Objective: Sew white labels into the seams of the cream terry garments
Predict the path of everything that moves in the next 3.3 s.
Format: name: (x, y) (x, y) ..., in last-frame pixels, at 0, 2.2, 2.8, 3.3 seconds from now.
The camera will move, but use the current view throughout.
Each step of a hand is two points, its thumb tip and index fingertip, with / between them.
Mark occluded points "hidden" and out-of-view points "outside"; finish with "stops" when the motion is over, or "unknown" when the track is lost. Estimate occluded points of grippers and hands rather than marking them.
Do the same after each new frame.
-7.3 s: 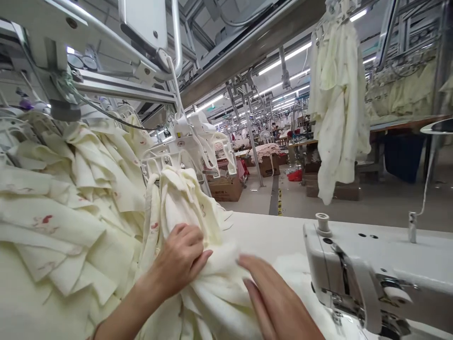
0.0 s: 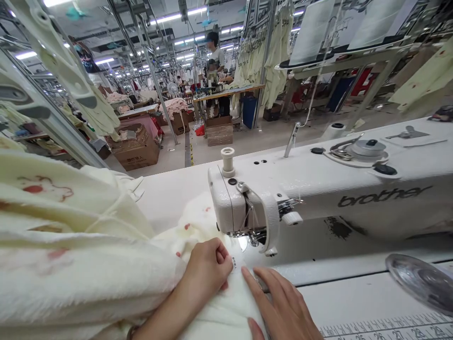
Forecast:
small white printed label: (232, 263) (230, 247) (228, 245) (229, 242)
left hand: (227, 261)/(227, 264) (231, 295)/(237, 261) (221, 282)/(233, 255) (221, 276)/(230, 253)
right hand: (261, 308)/(246, 272) (268, 252)/(241, 239) (267, 270)/(238, 249) (268, 273)/(239, 251)

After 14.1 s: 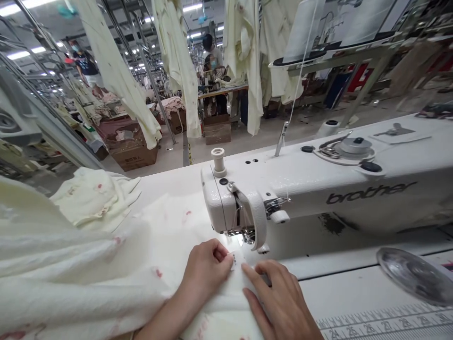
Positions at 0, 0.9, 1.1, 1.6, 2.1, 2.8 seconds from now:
cream terry garment with pink prints: (113, 279) (103, 291) (103, 291) (106, 286) (101, 276) (101, 275)
small white printed label: (233, 259) (231, 261) (232, 262) (235, 264) (229, 248) (225, 246)
left hand: (230, 256)/(227, 262) (223, 274)/(232, 257) (230, 299)/(241, 268) (228, 294)/(242, 268) (220, 282)/(235, 261) (218, 273)/(230, 252)
right hand: (253, 289)/(245, 267) (253, 289)/(244, 269) (253, 290)/(245, 269) (254, 289)/(247, 269) (245, 248)/(235, 237) (246, 271)/(232, 251)

